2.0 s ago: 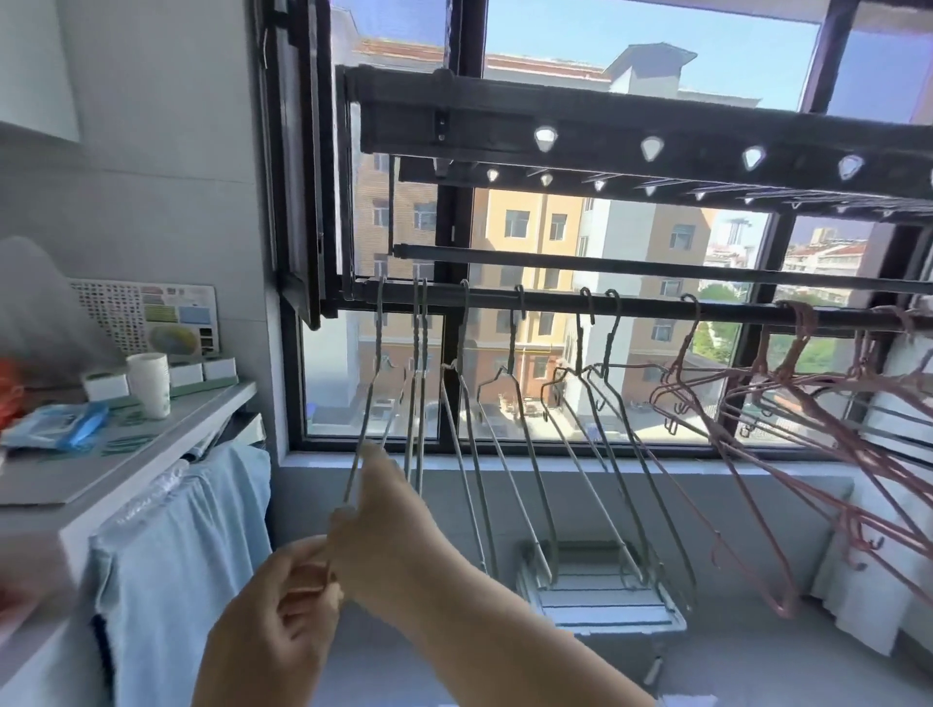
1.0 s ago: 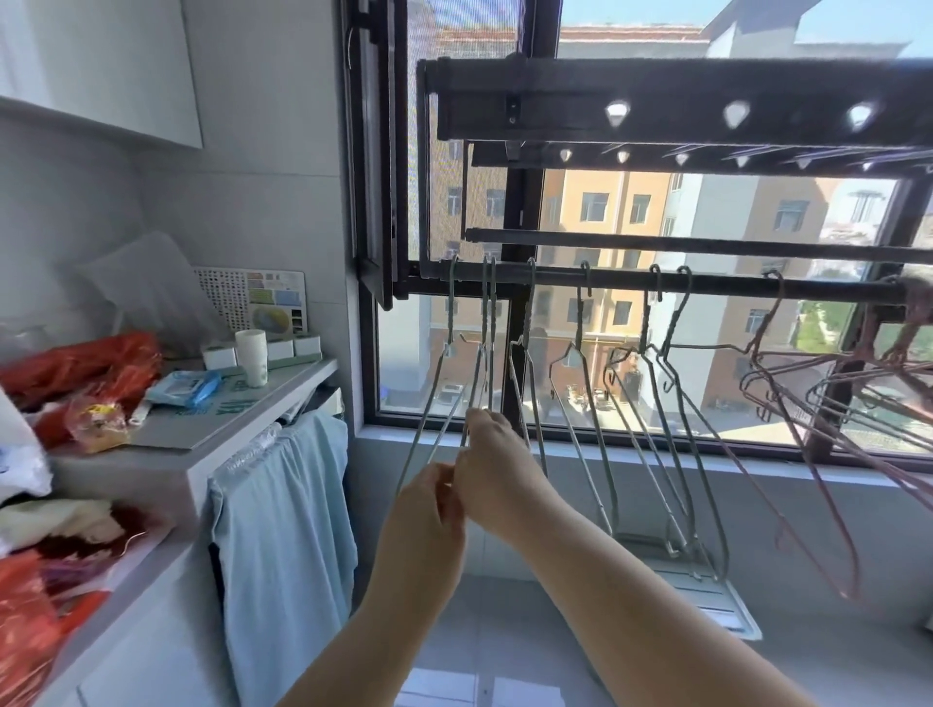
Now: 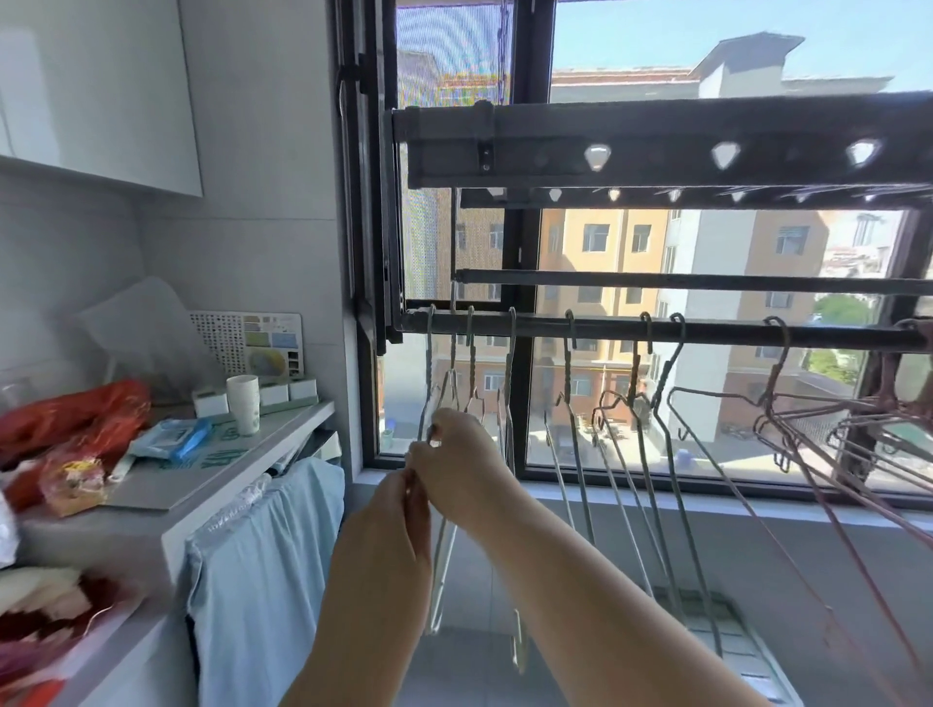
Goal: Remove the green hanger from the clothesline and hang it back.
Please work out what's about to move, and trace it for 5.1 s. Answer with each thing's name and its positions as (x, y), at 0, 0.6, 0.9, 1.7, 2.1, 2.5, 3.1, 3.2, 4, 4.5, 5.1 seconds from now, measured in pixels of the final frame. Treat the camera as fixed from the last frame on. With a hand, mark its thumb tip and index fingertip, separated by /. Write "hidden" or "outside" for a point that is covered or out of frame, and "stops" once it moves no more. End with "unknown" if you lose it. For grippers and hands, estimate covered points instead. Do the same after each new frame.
green wire hanger: (442, 488) (442, 507) (475, 542) (494, 595) (461, 639) outside outside outside outside (453, 516) (481, 500)
green wire hanger: (475, 408) (502, 463) (547, 454) (566, 502) (566, 502) (566, 502) (566, 502) (566, 502) (566, 502) (566, 502) (579, 502)
green wire hanger: (509, 445) (509, 445) (559, 418) (594, 529) stops
left hand: (420, 480)/(430, 488) (420, 487)/(422, 500) (427, 513)/(437, 521) (318, 619)/(352, 635) outside outside outside outside outside (441, 624)/(448, 591) (475, 633)/(459, 569)
right hand: (418, 440)/(417, 446) (492, 471)/(488, 413) (538, 456)/(538, 407) (536, 541)/(544, 468) (496, 599)/(497, 598) outside outside outside (485, 596)/(479, 600) (447, 491)/(452, 439) (587, 488)/(580, 415)

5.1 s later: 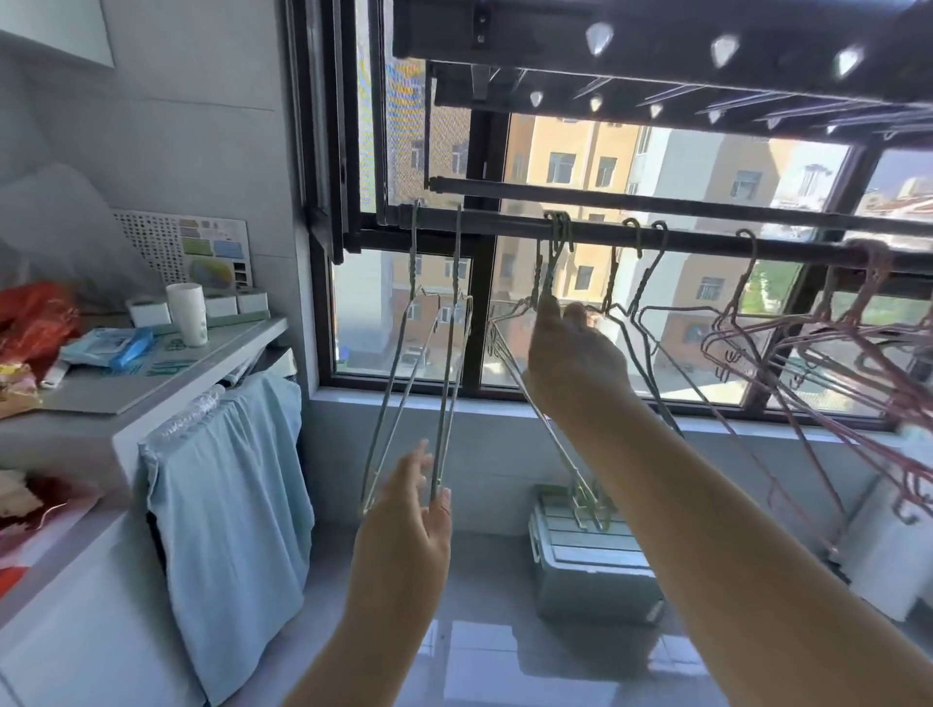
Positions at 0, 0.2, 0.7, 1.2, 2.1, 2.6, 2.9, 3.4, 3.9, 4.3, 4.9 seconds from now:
green wire hanger: (539, 386) (546, 391) (509, 354) (503, 376) (499, 680) (491, 678) (425, 674) (438, 603) (508, 431) (522, 380) (493, 379)
left hand: (443, 489)/(429, 439) (465, 505)/(449, 420) (435, 485)/(464, 427) (450, 547)/(456, 476) outside/(399, 662) outside outside outside/(480, 672) (538, 511)/(549, 488) (543, 420)/(566, 416) (508, 403)/(527, 408)
right hand: (548, 372)/(546, 307) (582, 381)/(568, 313) (525, 334)/(511, 317) (502, 352)/(500, 332) (619, 683)/(604, 682) (680, 700)/(655, 614) outside outside/(437, 680) (495, 608)/(544, 488) (517, 471)/(551, 403) (526, 429)/(525, 408)

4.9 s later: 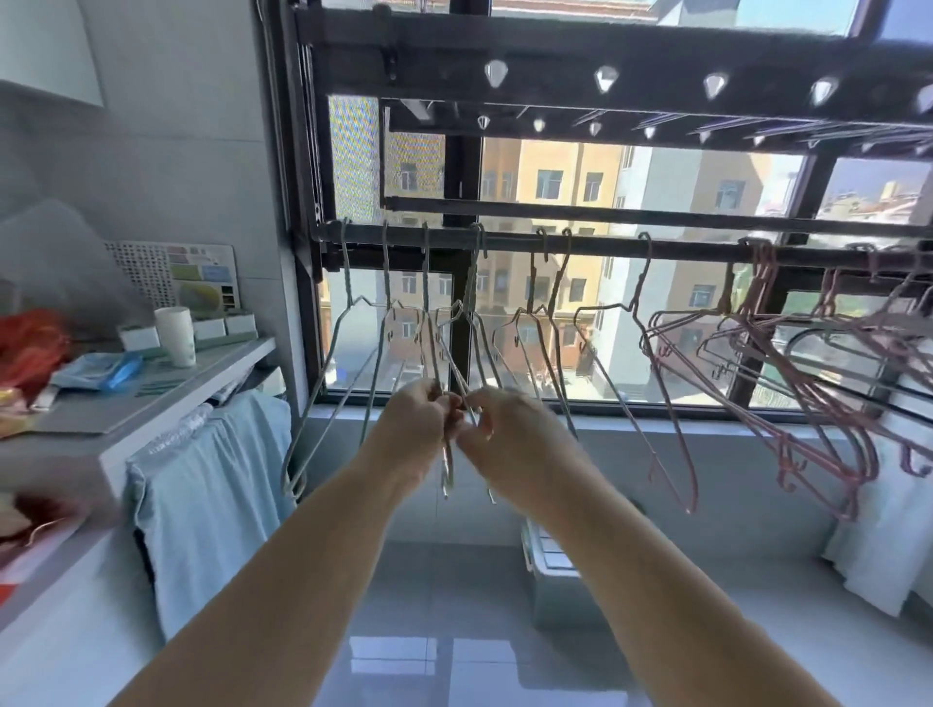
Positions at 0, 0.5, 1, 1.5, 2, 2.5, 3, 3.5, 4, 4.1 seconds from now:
green wire hanger: (436, 379) (420, 400) stops
green wire hanger: (474, 364) (477, 383) (483, 383) (461, 386) (447, 391) (462, 399) (452, 403) stops
green wire hanger: (496, 367) (496, 367) (496, 367) (489, 386) (487, 371) (489, 359) (505, 431) (512, 525) (520, 623) (518, 641)
left hand: (448, 398)/(466, 403) (513, 454)/(501, 390) (509, 447)/(513, 421) (481, 471)/(492, 458) (466, 475)/(475, 452) (483, 503)/(464, 487) (502, 502)/(513, 499) (425, 561)/(407, 523) (411, 618)/(410, 581) (399, 629)/(403, 630)
right hand: (456, 418)/(460, 402) (508, 388)/(513, 384) (496, 382)/(488, 365) (485, 356)/(488, 320) (495, 337)/(490, 339) (491, 325)/(490, 327) (505, 397)/(502, 398) (556, 536)/(532, 526) (563, 613)/(614, 661) (572, 605)/(628, 656)

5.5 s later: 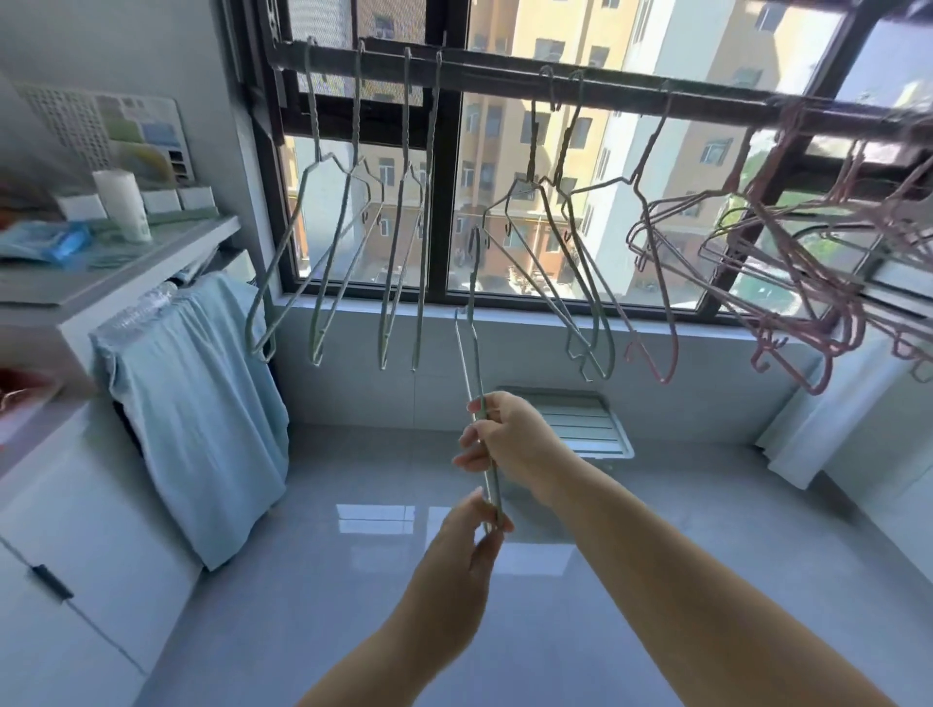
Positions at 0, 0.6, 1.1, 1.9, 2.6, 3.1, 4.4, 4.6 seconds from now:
green wire hanger: (478, 401) (500, 269) (503, 246) (493, 259) stops
green wire hanger: (539, 270) (539, 270) (539, 270) (531, 261) (533, 328) (535, 375) (519, 510) (477, 517)
left hand: (496, 521)/(512, 523) (509, 388)/(523, 394) (503, 336)/(521, 342) (563, 334)/(545, 296) (555, 326)/(531, 264) (482, 433)/(479, 389) (416, 558)/(411, 589) (400, 586)/(419, 607)
right hand: (482, 425)/(465, 408) (487, 282)/(481, 258) (488, 257)/(481, 258) (536, 270)/(528, 288) unknown

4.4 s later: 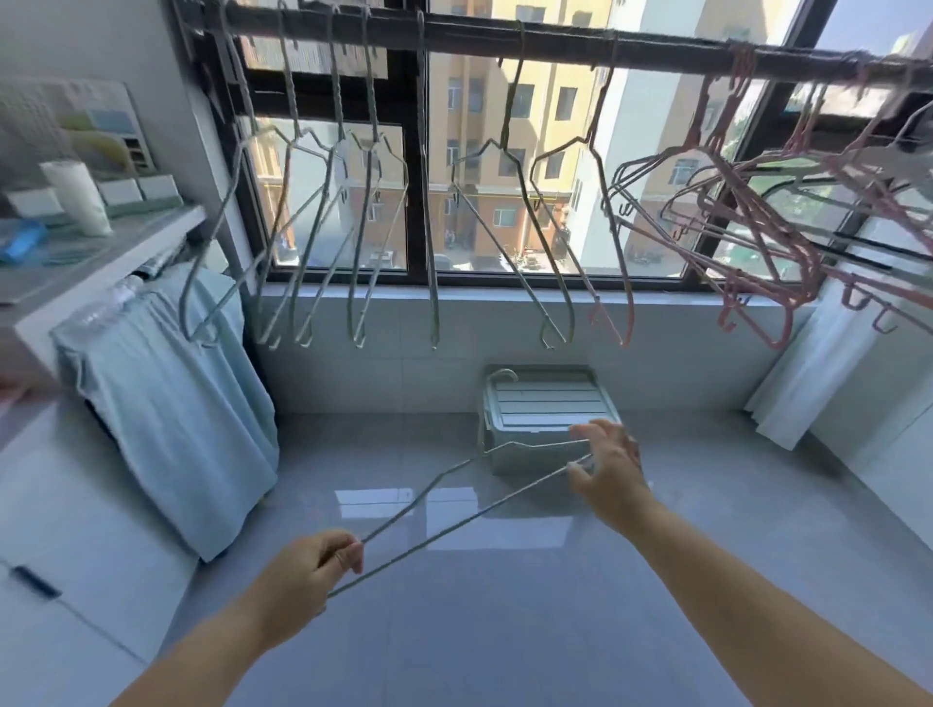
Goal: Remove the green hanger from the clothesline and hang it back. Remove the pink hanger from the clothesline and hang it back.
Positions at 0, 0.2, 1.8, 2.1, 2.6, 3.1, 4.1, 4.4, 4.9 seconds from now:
green wire hanger: (474, 488) (430, 499) (465, 229) (467, 206) (462, 224) (451, 247) stops
pink hanger: (590, 241) (590, 241) (590, 241) (590, 241) (590, 241) (590, 241) (590, 241) (600, 239) (570, 238)
left hand: (362, 543)/(357, 575) (347, 572)/(366, 592) (485, 277)/(509, 267) (484, 257)/(511, 248) (479, 257)/(496, 249) (526, 304)/(531, 249) (553, 320)/(527, 280) (634, 325)/(609, 273) (609, 334)/(612, 305)
right hand: (569, 466)/(566, 430) (481, 514)/(463, 484) (498, 352)/(513, 289) (491, 333)/(507, 264) (535, 219)/(546, 182) (531, 244)/(516, 220) (614, 212)/(607, 180) (597, 263)/(586, 258) (586, 249)/(564, 234)

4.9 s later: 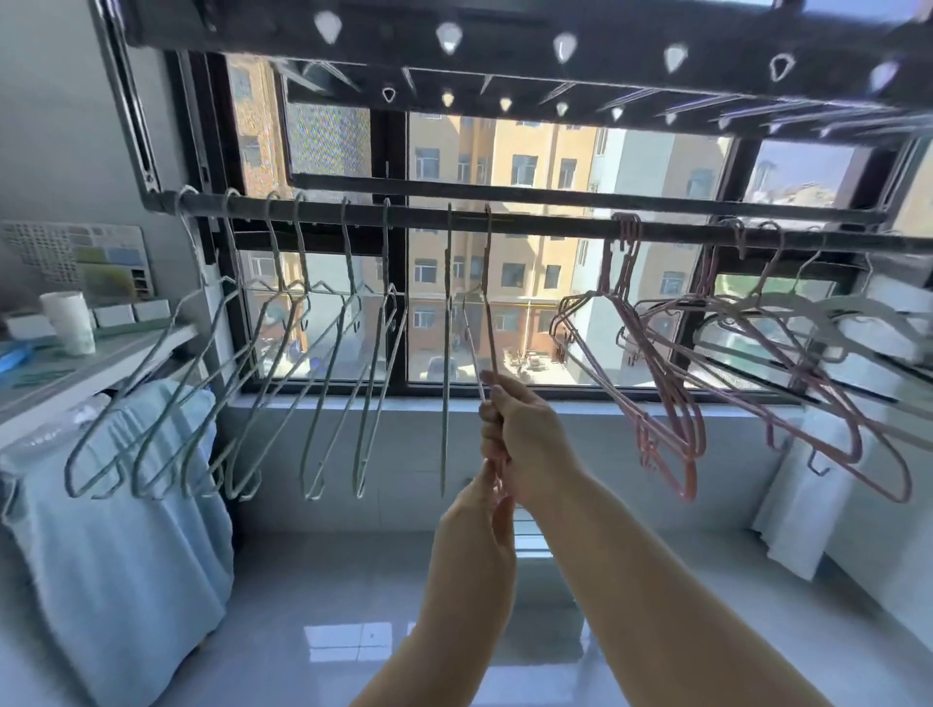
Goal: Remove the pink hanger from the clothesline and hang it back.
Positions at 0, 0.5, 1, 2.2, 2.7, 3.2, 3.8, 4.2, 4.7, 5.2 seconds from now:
pink hanger: (485, 379) (468, 386) stops
pink hanger: hidden hidden (646, 358) (523, 464) (523, 556) (437, 579) (536, 544) (572, 394) (543, 346) (559, 364)
left hand: (506, 485)/(513, 452) (524, 552)/(495, 509) (583, 512)/(571, 456) (489, 481)/(462, 429) (452, 512)/(448, 532) (452, 533)/(477, 528) (531, 490)/(556, 479) (583, 441)/(578, 387) (565, 373)/(578, 345) (572, 420)/(565, 356)
right hand: (491, 394)/(473, 377) (528, 390)/(533, 353) (643, 392)/(641, 362) (580, 509)/(555, 459) (669, 552)/(649, 519) (556, 660)/(534, 615) (513, 654)/(508, 691) (553, 494)/(529, 527) (549, 414)/(521, 443) (672, 408)/(688, 366)

